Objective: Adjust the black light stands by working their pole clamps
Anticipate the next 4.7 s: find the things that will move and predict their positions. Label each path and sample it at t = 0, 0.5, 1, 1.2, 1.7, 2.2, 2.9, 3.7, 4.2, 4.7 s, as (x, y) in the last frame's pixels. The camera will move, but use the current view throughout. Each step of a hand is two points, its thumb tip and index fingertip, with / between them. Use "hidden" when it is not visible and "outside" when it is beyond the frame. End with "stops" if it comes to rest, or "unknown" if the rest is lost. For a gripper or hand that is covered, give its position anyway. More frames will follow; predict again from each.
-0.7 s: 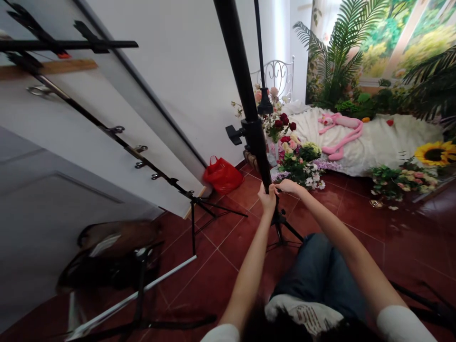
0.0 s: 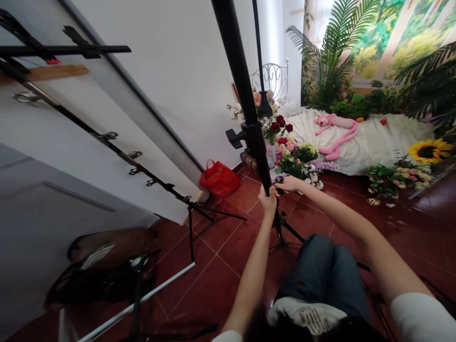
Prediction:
black light stand with dangling power cord: (256, 144) (257, 144) (258, 146) (257, 146) (255, 144) (256, 145) (256, 138) (264, 163) (266, 176) (267, 180)
left hand: (271, 186)/(273, 189) (272, 186)/(273, 190) (271, 186)/(273, 189) (272, 186)/(273, 190) (271, 185)/(273, 189) (272, 185)/(273, 188) (270, 188)/(273, 188) (283, 194)/(273, 186) (280, 193)/(272, 188) (276, 191)/(274, 189)

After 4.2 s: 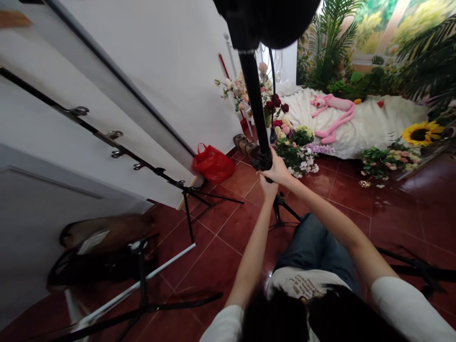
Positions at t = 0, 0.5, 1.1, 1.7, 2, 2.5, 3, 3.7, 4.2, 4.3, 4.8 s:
black light stand with ZHEYU lamp: (430, 272) (430, 272) (430, 272) (430, 272) (430, 272) (430, 272) (430, 272) (430, 272) (430, 272) (430, 272) outside
black light stand with dangling power cord: (264, 155) (266, 158) (266, 157) (266, 157) (266, 157) (265, 157) (265, 158) (268, 158) (445, 250) stops
left hand: (278, 173)/(269, 169) (274, 170)/(272, 169) (271, 172)/(271, 171) (271, 171)/(271, 171) (271, 171)/(271, 170) (271, 172)/(271, 171) (271, 171)/(270, 170) (272, 175)/(266, 171) (388, 230)/(388, 223) (455, 248)/outside outside
right hand: (258, 168)/(260, 149) (270, 172)/(268, 161) (279, 168)/(273, 170) (273, 167)/(277, 171) (279, 172)/(273, 169) (279, 168)/(275, 172) (272, 166)/(280, 175) (304, 175)/(310, 186) outside outside outside

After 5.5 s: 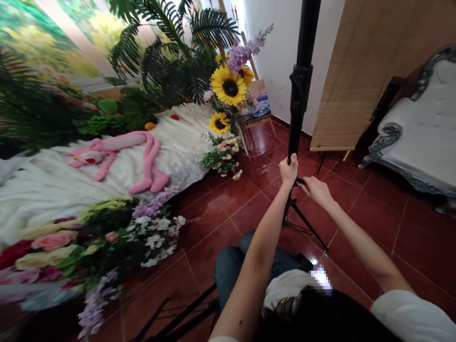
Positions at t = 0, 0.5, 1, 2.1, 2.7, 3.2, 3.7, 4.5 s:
black light stand with ZHEYU lamp: (296, 123) (297, 126) (294, 135) (294, 156) stops
left hand: (293, 153)/(297, 167) (294, 153)/(297, 167) (293, 153)/(296, 166) (301, 174)/(294, 173) (300, 169)/(292, 161) stops
right hand: (298, 184)/(300, 184) (296, 181)/(300, 180) (276, 91)/(297, 57) (279, 159)/(283, 145) (295, 174)/(298, 160) (300, 175)/(297, 186) (302, 176)/(300, 189) (299, 179)/(300, 186)

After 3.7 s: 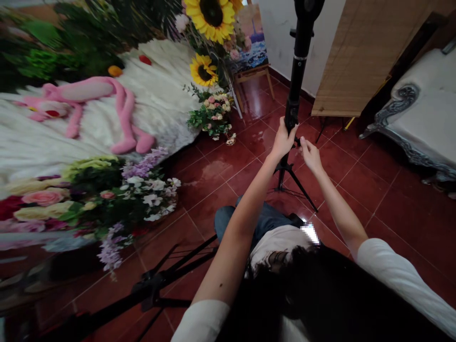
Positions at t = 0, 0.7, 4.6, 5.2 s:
black light stand with dangling power cord: (142, 293) (142, 293) outside outside
left hand: (298, 123)/(295, 119) (298, 123)/(294, 118) outside outside
right hand: (301, 135)/(298, 150) (298, 138)/(298, 147) outside/(24, 341) outside

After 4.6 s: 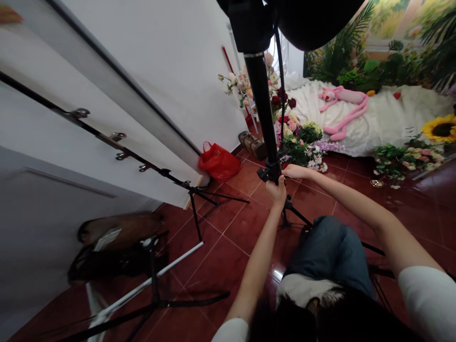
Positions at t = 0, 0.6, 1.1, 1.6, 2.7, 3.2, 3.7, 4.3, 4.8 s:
black light stand with dangling power cord: (273, 163) (272, 162) (273, 165) (274, 163) (274, 162) (268, 132) (271, 116) (270, 124) (269, 123)
left hand: (279, 174)/(283, 179) (279, 175)/(282, 178) (281, 174)/(283, 178) (279, 173)/(279, 172) (284, 173)/(275, 168) (282, 175)/(281, 172) stops
right hand: (279, 172)/(287, 179) (276, 173)/(288, 177) (285, 178)/(288, 178) (279, 171)/(285, 174) (259, 174)/(262, 160) (247, 117)/(240, 102) unknown

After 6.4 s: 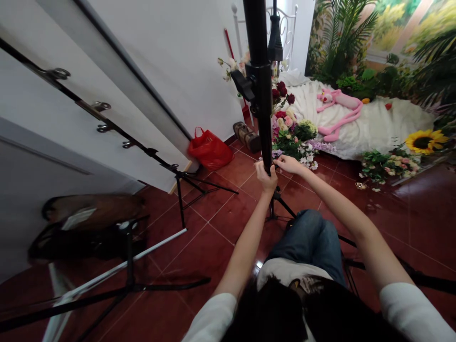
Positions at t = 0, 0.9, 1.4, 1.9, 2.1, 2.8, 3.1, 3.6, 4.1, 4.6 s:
black light stand with ZHEYU lamp: (420, 278) (420, 278) (420, 278) (420, 278) outside outside outside outside outside outside
black light stand with dangling power cord: (264, 112) (265, 115) (242, 113) (275, 194) stops
left hand: (272, 166)/(269, 164) (272, 166)/(269, 165) (276, 174)/(262, 167) outside outside outside outside outside outside outside
right hand: (275, 160)/(278, 166) (277, 163)/(275, 167) (324, 185)/(313, 201) outside outside outside outside outside outside outside

